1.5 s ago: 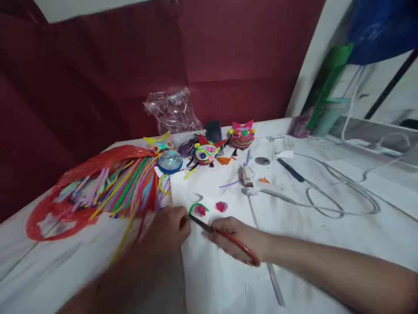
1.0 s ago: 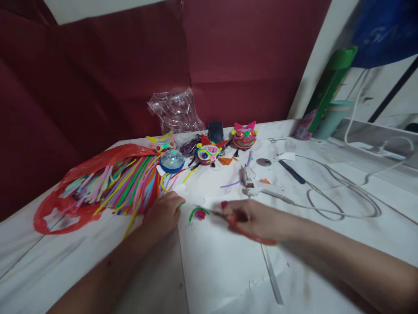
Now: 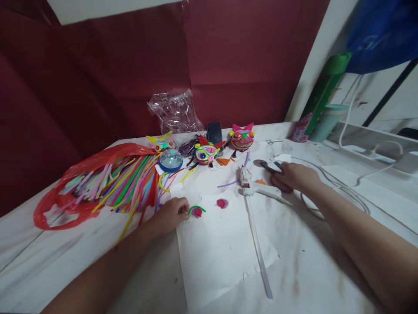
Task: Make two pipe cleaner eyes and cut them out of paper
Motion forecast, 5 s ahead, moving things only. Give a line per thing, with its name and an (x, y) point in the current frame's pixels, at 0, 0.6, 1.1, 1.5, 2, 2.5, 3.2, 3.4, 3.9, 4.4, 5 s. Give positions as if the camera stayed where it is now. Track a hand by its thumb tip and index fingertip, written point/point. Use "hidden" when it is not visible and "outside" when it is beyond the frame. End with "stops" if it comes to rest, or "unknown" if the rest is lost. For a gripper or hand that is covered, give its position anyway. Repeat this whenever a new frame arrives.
long yellow pipe cleaner: (187, 175) (187, 175) (187, 175) (187, 175) (169, 183) (229, 215) (205, 191) (220, 176) (251, 183) (250, 170) (316, 245)
white hot glue gun: (248, 184) (246, 176) (244, 178) stops
left hand: (186, 215)/(187, 215) (192, 209)/(192, 200) (190, 205)/(192, 203) (164, 185)/(166, 192) (166, 180)/(166, 185) (214, 223)/(215, 232) (162, 201)/(165, 208) (178, 192)/(175, 201) (202, 216)/(195, 224) (193, 196)/(188, 206) (204, 204)/(205, 205)
right hand: (276, 174)/(281, 174) (252, 197)/(251, 198) (249, 194)/(245, 198) (237, 208)/(235, 212) (236, 209)/(234, 211) (226, 223)/(223, 221) (246, 177)/(243, 184) (255, 159)/(258, 167) (285, 135)/(279, 145) (283, 135)/(286, 143) (228, 206)/(238, 213)

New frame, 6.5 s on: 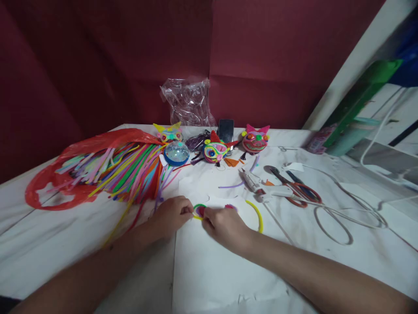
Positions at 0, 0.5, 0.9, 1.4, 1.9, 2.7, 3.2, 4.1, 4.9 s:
long yellow pipe cleaner: (259, 220) (257, 217) (256, 214) (253, 212) (252, 212) (251, 207) (251, 206) (251, 208) (252, 210)
left hand: (188, 214)/(191, 216) (186, 213)/(190, 218) (186, 214)/(190, 219) (187, 212)/(192, 216) (187, 215)/(199, 221) (189, 216)/(197, 223) (186, 209)/(189, 211) (180, 188)/(176, 198) (187, 214)/(188, 218)
right hand: (206, 219)/(206, 222) (217, 216)/(215, 223) (215, 213)/(214, 220) (215, 217)/(209, 222) (213, 217)/(207, 220) (214, 211)/(213, 217) (213, 216)/(215, 222) (215, 213)/(215, 219) (214, 216)/(212, 217)

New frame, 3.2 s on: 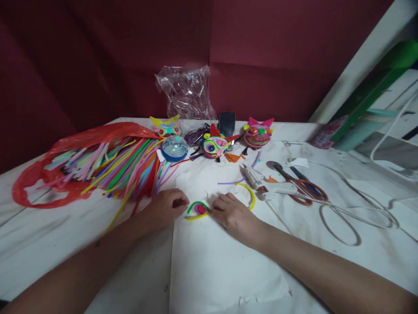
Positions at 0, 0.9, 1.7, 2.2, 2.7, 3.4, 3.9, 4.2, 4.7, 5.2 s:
long yellow pipe cleaner: (252, 205) (252, 206) (253, 208) (255, 210) (236, 222) (255, 213) (258, 222) stops
left hand: (184, 207)/(187, 209) (176, 186)/(173, 196) (184, 212)/(185, 216) (192, 197)/(194, 201) (194, 202)/(199, 200) (184, 218)/(184, 227) (185, 248)/(197, 236) (194, 246)/(196, 233) (193, 251)/(196, 235) (192, 252)/(196, 237)
right hand: (211, 215)/(214, 221) (214, 211)/(214, 218) (213, 214)/(211, 215) (214, 211)/(210, 215) (222, 194)/(225, 199) (212, 221)/(210, 220) (212, 225)/(210, 230) stops

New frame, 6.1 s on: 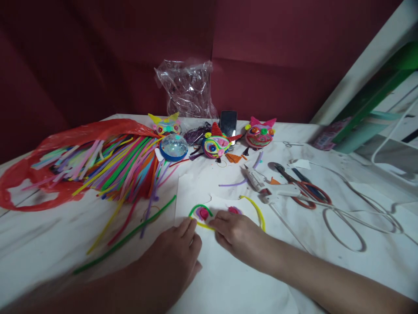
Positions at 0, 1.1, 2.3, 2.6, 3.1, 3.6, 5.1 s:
long yellow pipe cleaner: (263, 224) (257, 206) (256, 204) (257, 204) (257, 207) (256, 209) (238, 189)
right hand: (216, 230)/(209, 231) (217, 214)/(217, 220) (219, 215)/(215, 219) (218, 216)/(214, 220) (215, 212)/(214, 218) (214, 214)/(216, 221) (225, 200)/(226, 199)

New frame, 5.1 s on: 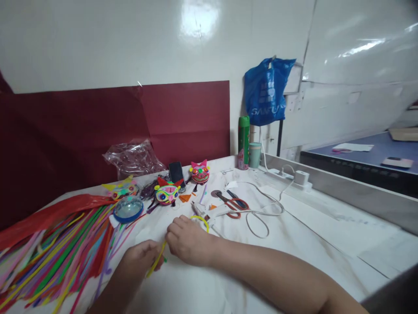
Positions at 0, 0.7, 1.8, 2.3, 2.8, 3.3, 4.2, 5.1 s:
red-handled scissors: (231, 203) (231, 203) (222, 199) (225, 199) (219, 201) (195, 262) (197, 258) (225, 199)
long yellow pipe cleaner: (176, 229) (177, 238) (158, 219) (158, 215) (173, 221) (182, 221) (212, 230) (212, 230)
short yellow pipe cleaner piece: hidden hidden hidden hidden hidden hidden (157, 257) (155, 235)
right hand: (166, 244)/(169, 242) (173, 224)/(170, 225) (223, 214)/(221, 208) (228, 205)/(229, 199) (213, 205)/(213, 200) (178, 269)/(186, 275) (179, 266)/(189, 271) (227, 202)/(226, 199)

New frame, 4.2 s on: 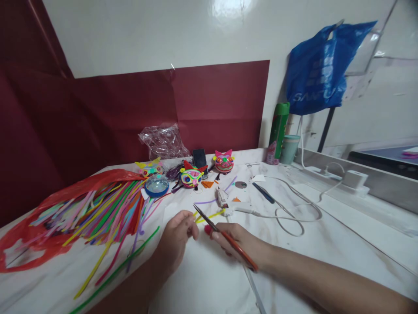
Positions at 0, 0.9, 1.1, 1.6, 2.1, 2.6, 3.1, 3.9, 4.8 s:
red-handled scissors: (223, 235) (250, 188) (250, 192) (258, 198) stops
short yellow pipe cleaner piece: (187, 225) (183, 207) (184, 209) (208, 239) (208, 232) (212, 260) (185, 280) (181, 244) (184, 241)
left hand: (194, 214)/(193, 221) (185, 209)/(182, 213) (187, 211)/(185, 214) (211, 238)/(214, 244) (205, 235)/(207, 232) (210, 260)/(200, 268) (176, 267)/(170, 284) (182, 280)/(183, 256) (184, 279)/(183, 257)
right hand: (209, 236)/(215, 245) (253, 192)/(252, 189) (256, 194)/(254, 192) (217, 242)/(216, 248) (221, 234)/(224, 246) (217, 267)/(212, 268) (196, 273)/(201, 288) (188, 244)/(188, 251) (194, 236)/(192, 241)

